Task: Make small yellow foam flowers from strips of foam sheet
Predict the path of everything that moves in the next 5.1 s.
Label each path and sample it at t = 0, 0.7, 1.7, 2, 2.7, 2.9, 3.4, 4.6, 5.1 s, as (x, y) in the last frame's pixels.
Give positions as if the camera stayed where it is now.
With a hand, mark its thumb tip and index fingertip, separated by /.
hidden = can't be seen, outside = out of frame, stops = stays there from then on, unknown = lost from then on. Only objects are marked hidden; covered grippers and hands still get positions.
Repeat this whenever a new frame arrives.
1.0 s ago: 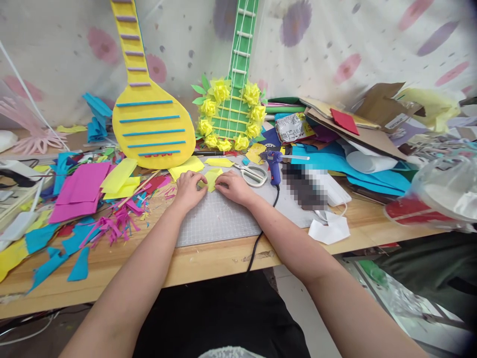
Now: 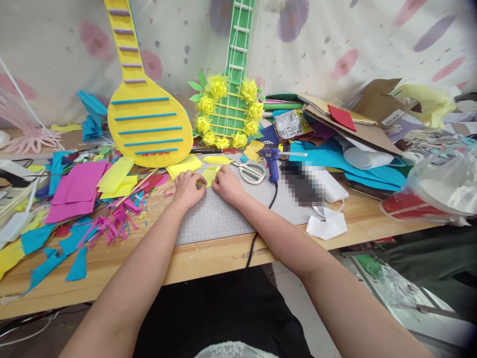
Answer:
left hand: (203, 185)/(205, 185) (203, 186)/(205, 183) (208, 183)/(208, 183) (210, 184)/(208, 183) (199, 186)/(207, 182) (195, 185)/(203, 178) (209, 188)/(212, 188) (206, 182)/(206, 173) (206, 183)/(205, 174)

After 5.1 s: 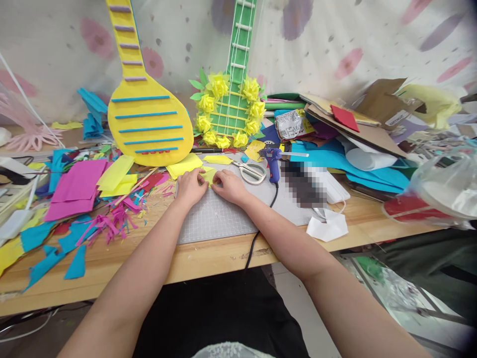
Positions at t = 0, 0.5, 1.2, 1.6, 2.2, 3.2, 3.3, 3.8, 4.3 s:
left hand: (206, 182)/(206, 174) (207, 182)/(205, 173) (209, 182)/(207, 183) (209, 184)/(207, 182) (192, 180)/(202, 168) (200, 184)/(205, 170) (201, 183)/(205, 169) stops
right hand: (213, 184)/(214, 183) (213, 185)/(214, 183) (216, 182)/(214, 182) (214, 186)/(213, 183) (214, 186)/(213, 182) (226, 181)/(218, 176) (226, 180)/(218, 176) (223, 183)/(215, 176) (219, 180)/(216, 173)

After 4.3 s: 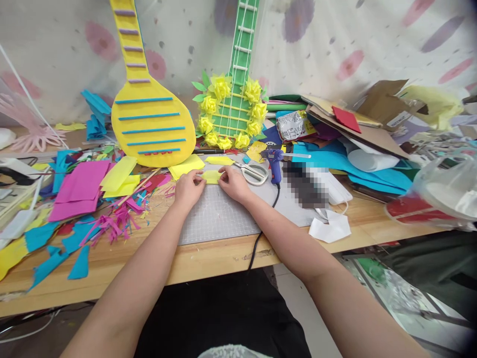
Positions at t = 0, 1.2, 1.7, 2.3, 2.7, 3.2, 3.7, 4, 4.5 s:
left hand: (204, 181)/(203, 173) (204, 180)/(198, 170) (204, 181)/(198, 170) (203, 182)/(203, 175) (206, 182)/(210, 182) (206, 183)/(209, 182) (197, 183)/(203, 175) (205, 172)/(209, 165) (217, 179)/(223, 174)
right hand: (221, 181)/(218, 174) (222, 180)/(219, 171) (221, 179)/(219, 172) (221, 180)/(219, 176) (219, 179)/(218, 178) (222, 181)/(219, 178) (225, 181)/(219, 178) (229, 175)/(225, 169) (233, 171)/(231, 166)

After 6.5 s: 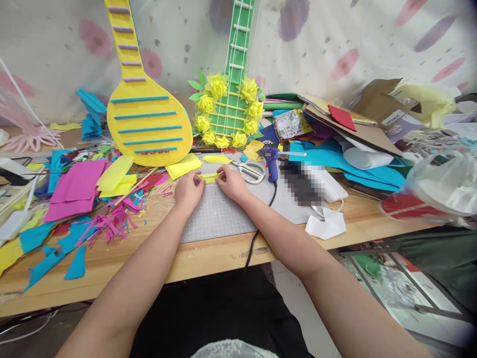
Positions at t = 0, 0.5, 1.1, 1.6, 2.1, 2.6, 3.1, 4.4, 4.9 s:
left hand: (203, 181)/(201, 174) (202, 181)/(197, 170) (201, 181)/(201, 177) (209, 181)/(207, 182) (200, 183)/(206, 182) (199, 184)/(207, 183) (203, 181)/(207, 176) (210, 182)/(208, 181) (215, 180)/(211, 181)
right hand: (218, 179)/(216, 174) (220, 179)/(217, 173) (220, 179)/(219, 173) (214, 181)/(217, 176) (223, 179)/(218, 176) (216, 175)/(218, 171) (220, 179)/(217, 178) (216, 177)/(219, 166) (216, 173)/(221, 162)

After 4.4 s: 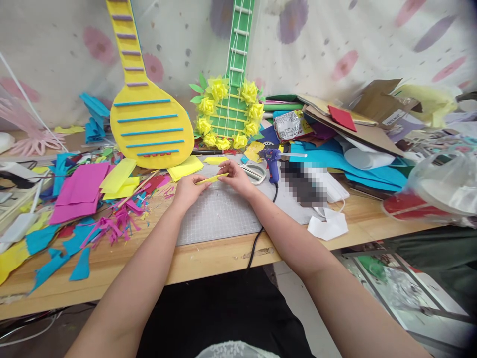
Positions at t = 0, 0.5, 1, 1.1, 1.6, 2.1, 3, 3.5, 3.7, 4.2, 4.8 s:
yellow folded foam strip: (212, 179) (213, 178) (213, 176) (212, 171) (214, 172) (213, 176) (217, 177) stops
left hand: (212, 184)/(210, 182) (217, 181)/(212, 182) (217, 182)/(212, 181) (216, 178)/(212, 177) (218, 180)/(214, 181) (218, 176)/(216, 179) (224, 181)/(219, 185) (223, 180)/(219, 185) (219, 178)/(216, 184) (218, 178)/(216, 184) (212, 179)/(213, 184)
right hand: (218, 179)/(220, 167) (217, 175)/(222, 163) (217, 169)/(223, 162) (215, 172)/(221, 163) (217, 170)/(224, 164) (216, 171)/(223, 163) (219, 163)/(227, 160) (225, 164)/(231, 161) (225, 162)/(231, 161) (217, 168)/(226, 162) (224, 163)/(228, 164)

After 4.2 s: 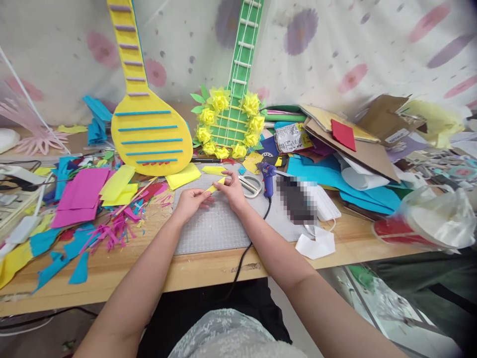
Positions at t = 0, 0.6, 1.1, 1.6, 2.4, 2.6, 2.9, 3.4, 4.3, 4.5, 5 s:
yellow folded foam strip: (215, 187) (213, 188) (215, 186) (219, 184) (226, 179) (226, 178) (220, 188) stops
yellow folded foam strip: (214, 170) (214, 170) (214, 170) (214, 170) (222, 169) (212, 172) (211, 184) (212, 187) (215, 188) stops
left hand: (214, 191)/(212, 195) (208, 192)/(209, 195) (210, 192)/(206, 198) (218, 188)/(214, 192) (218, 171)/(219, 172) (213, 170)/(213, 170) (212, 182)/(212, 181) (216, 183)/(212, 185) (219, 184)/(215, 186) (220, 185)/(216, 186) (222, 186)/(220, 188)
right hand: (213, 182)/(222, 174) (220, 176)/(224, 175) (222, 175)/(227, 175) (220, 175)/(225, 174) (231, 175)/(240, 171) (232, 174)/(239, 171) (223, 183)/(227, 177) (220, 186)/(224, 179) (217, 186)/(225, 179) (217, 186)/(225, 179) (218, 182)/(225, 177)

